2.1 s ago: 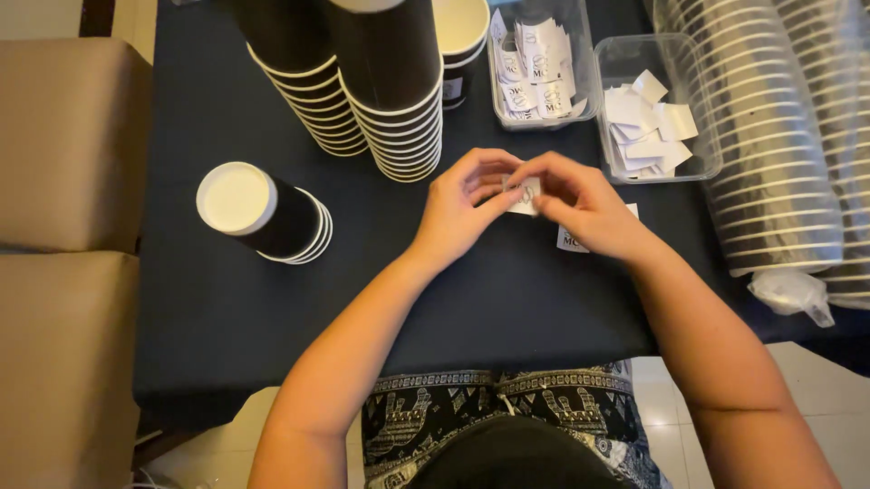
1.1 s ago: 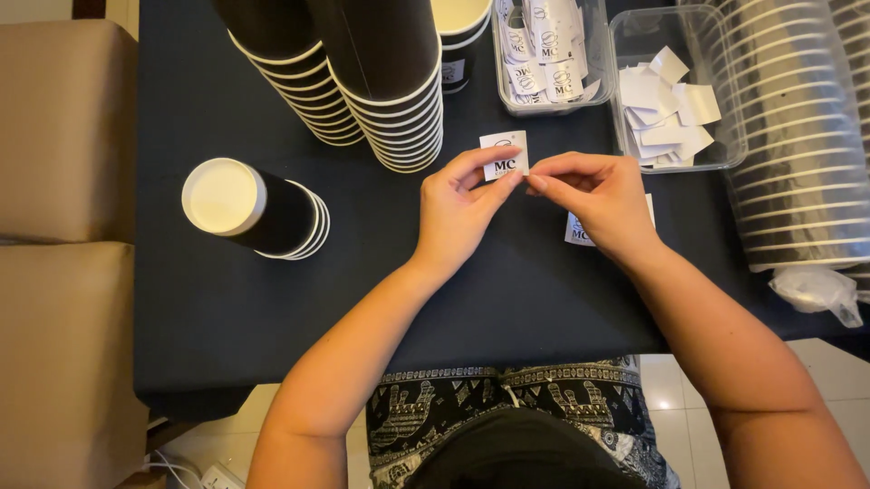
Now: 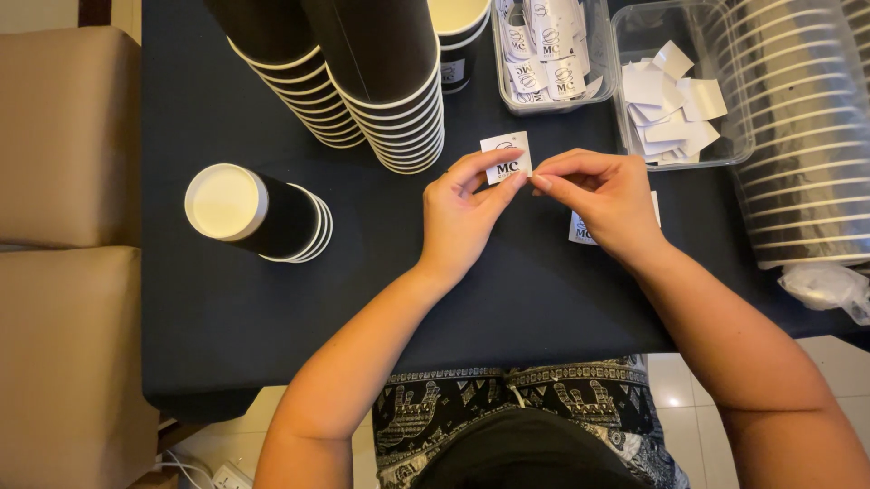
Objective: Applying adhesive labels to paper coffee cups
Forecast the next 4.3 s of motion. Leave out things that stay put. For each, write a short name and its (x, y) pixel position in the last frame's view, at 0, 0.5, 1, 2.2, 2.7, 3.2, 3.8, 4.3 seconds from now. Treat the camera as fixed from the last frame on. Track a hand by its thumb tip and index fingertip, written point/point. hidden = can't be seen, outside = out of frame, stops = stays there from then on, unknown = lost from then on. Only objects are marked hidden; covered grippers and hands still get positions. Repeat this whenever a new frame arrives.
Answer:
white MC logo label: (506, 156) (506, 156) (506, 157) (540, 153) (589, 133) (561, 142) (590, 191) (804, 85)
black paper cup: (252, 212) (252, 212) (252, 212) (252, 212) (252, 212) (339, 239) (534, 278) (607, 144)
black paper cup: hidden hidden hidden hidden hidden hidden (418, 282) (268, 237)
left hand: (522, 176)/(515, 153) (522, 176)/(514, 153) (523, 175)/(515, 152) (531, 182)/(524, 174) (410, 216)/(310, 250) (392, 267)/(318, 229) (444, 321)/(410, 227) (352, 263)/(229, 264)
right hand: (535, 183)/(538, 174) (535, 182)/(537, 176) (536, 182)/(537, 175) (562, 166)/(565, 164) (602, 139)/(607, 131) (538, 240)/(582, 148) (546, 318)/(584, 209) (619, 195)/(793, 110)

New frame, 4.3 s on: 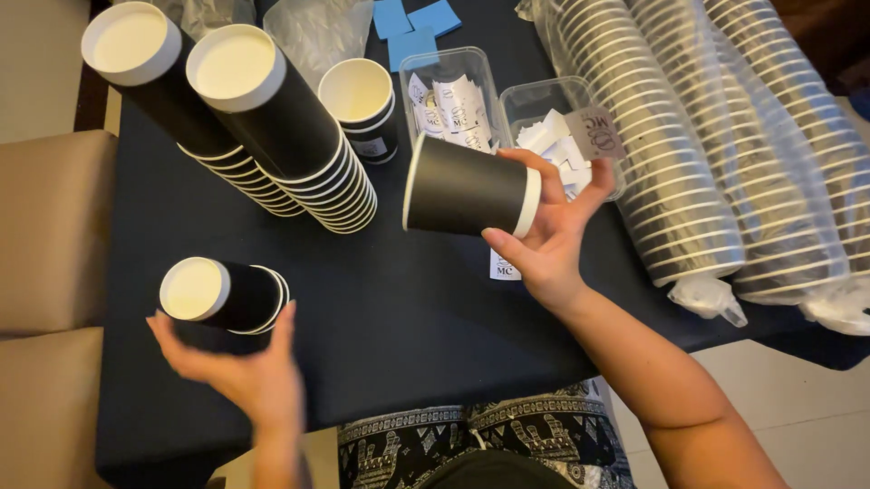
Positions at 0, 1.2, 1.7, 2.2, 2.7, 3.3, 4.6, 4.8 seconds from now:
white MC logo label: (595, 133) (480, 237) (459, 251) (459, 251) (443, 248) (455, 252) hidden hidden
black paper cup: (469, 187) (434, 232) (446, 249) (447, 250) (445, 250) (446, 252) (360, 50) (356, 94)
left hand: (291, 310)/(172, 318) (424, 220)/(421, 203) (431, 237)/(432, 218) (451, 252)/(435, 218) (429, 249)/(441, 226) (438, 250)/(429, 213) (417, 244)/(387, 196) (417, 243)/(384, 197)
right hand: (493, 227)/(593, 151) (486, 213)/(493, 223) (456, 228)/(475, 241) (455, 231)/(475, 242) (444, 253)/(499, 264) (444, 248)/(499, 266) (331, 66)/(369, 9) (359, 82)/(394, 12)

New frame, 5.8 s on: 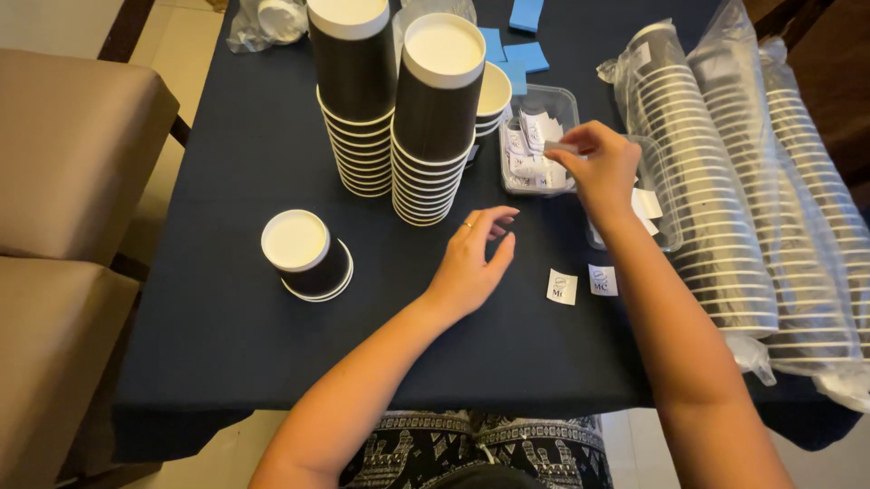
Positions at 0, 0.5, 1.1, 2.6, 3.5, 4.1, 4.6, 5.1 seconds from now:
white MC logo label: (560, 148) (519, 224) (511, 224) (511, 222) (532, 231) (528, 232) (514, 227) (510, 222)
left hand: (508, 236)/(514, 212) (514, 224)/(515, 187) (522, 234)/(522, 211) (528, 237)/(516, 205) (528, 230)/(528, 220) (515, 234)/(527, 222) (524, 237)/(518, 218) (522, 237)/(518, 215)
right hand: (544, 154)/(561, 141) (517, 243)/(525, 222) (525, 244)/(526, 238) (534, 239)/(531, 235) (537, 241)/(537, 237) (542, 228)/(544, 225) (531, 237)/(530, 233) (533, 236)/(532, 234)

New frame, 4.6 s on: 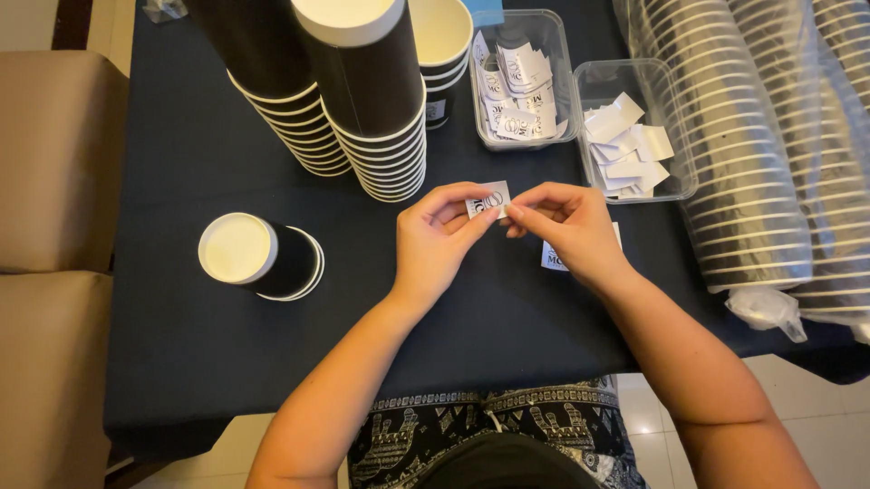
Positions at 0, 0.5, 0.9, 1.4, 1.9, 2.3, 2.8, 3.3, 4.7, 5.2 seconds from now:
white MC logo label: (488, 202) (483, 197) (483, 198) (481, 198) (486, 207) (510, 198) (491, 193) (476, 247) (620, 157) (637, 299)
black paper cup: (257, 254) (257, 254) (257, 254) (257, 254) (257, 254) (257, 254) (257, 254) (257, 254) (523, 246) (539, 233)
black paper cup: (314, 281) (314, 281) (314, 281) (314, 281) (314, 281) (314, 281) (314, 281) (314, 281) (425, 275) (357, 251)
left hand: (499, 214)/(490, 193) (497, 214)/(490, 189) (498, 214)/(489, 188) (498, 215)/(491, 187) (511, 225)/(501, 202) (478, 199)/(477, 201) (478, 215)/(478, 208) (472, 288)/(461, 256) (449, 333)/(406, 249) (415, 339)/(357, 301)
right hand: (509, 211)/(509, 206) (512, 209)/(510, 207) (512, 212)/(510, 208) (513, 212)/(509, 209) (510, 222)/(507, 215) (556, 186)/(557, 183) (558, 191)/(560, 182) (502, 242)/(505, 244) (543, 272)/(618, 165) (532, 294)/(602, 230)

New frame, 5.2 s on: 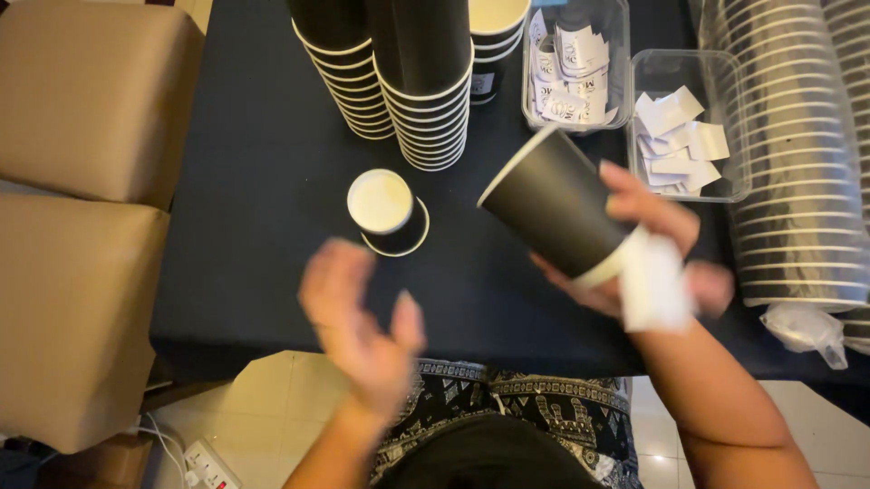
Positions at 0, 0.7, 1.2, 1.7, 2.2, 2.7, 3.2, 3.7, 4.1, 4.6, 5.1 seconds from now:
white MC logo label: (655, 285) (635, 122) (561, 203) (555, 201) (549, 214) (316, 239) stops
white MC logo label: hidden hidden hidden hidden hidden hidden hidden (572, 166) (519, 189) (511, 200) (511, 201)
black paper cup: (564, 206) (535, 172) (535, 180) (540, 185) (549, 199) (258, 234) (271, 223) stops
left hand: (426, 295)/(377, 249) (554, 196)/(531, 141) (523, 172)/(497, 130) (548, 198)/(502, 134) (529, 201)/(515, 146) (317, 245)/(195, 240) (330, 248)/(194, 239) (516, 245)/(520, 221) (528, 203)/(528, 181) (522, 213)/(517, 194) (523, 221)/(517, 197)
right hand: (548, 269)/(629, 209) (578, 205)/(663, 140) (573, 200)/(584, 203) (566, 200)/(578, 208) (581, 185)/(597, 213) (587, 152)/(578, 116) (554, 186)/(568, 155) (571, 161)/(583, 155) (542, 202)/(545, 197) (548, 220)/(544, 216) (546, 225)/(542, 221)

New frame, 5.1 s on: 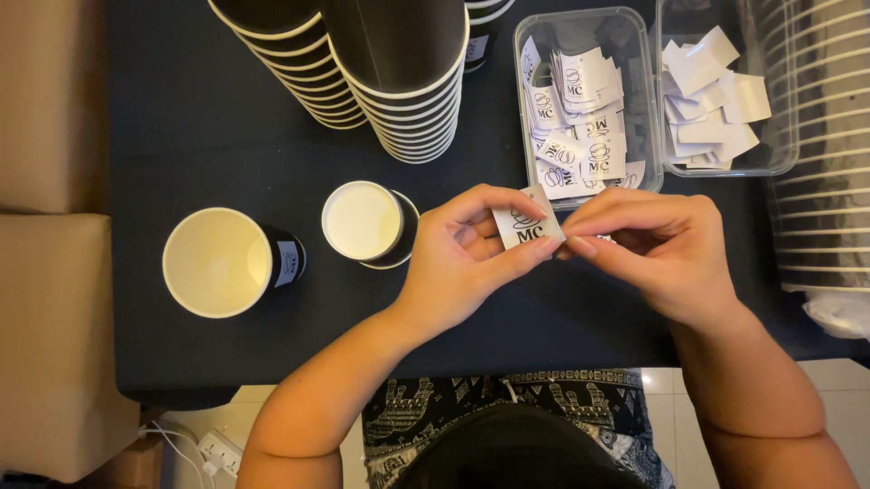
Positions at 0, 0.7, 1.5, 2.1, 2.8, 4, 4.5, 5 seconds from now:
white MC logo label: (527, 220) (530, 221) (530, 220) (543, 219) (575, 234) (832, 69) (704, 172) (581, 242)
black paper cup: (370, 224) (370, 224) (370, 224) (370, 224) (370, 224) (602, 150) (537, 175) (553, 207)
left hand: (547, 251)/(536, 218) (546, 255)/(540, 217) (546, 253)/(540, 217) (557, 247)/(558, 216) (545, 279)/(550, 261) (586, 238)/(548, 152) (525, 210)/(529, 161) (528, 221)/(521, 154)
right hand: (572, 245)/(567, 241) (572, 246)/(569, 244) (574, 247)/(570, 245) (563, 242)/(565, 238) (702, 119)/(706, 112) (621, 223)/(734, 91) (704, 190)/(689, 173) (582, 238)/(592, 244)

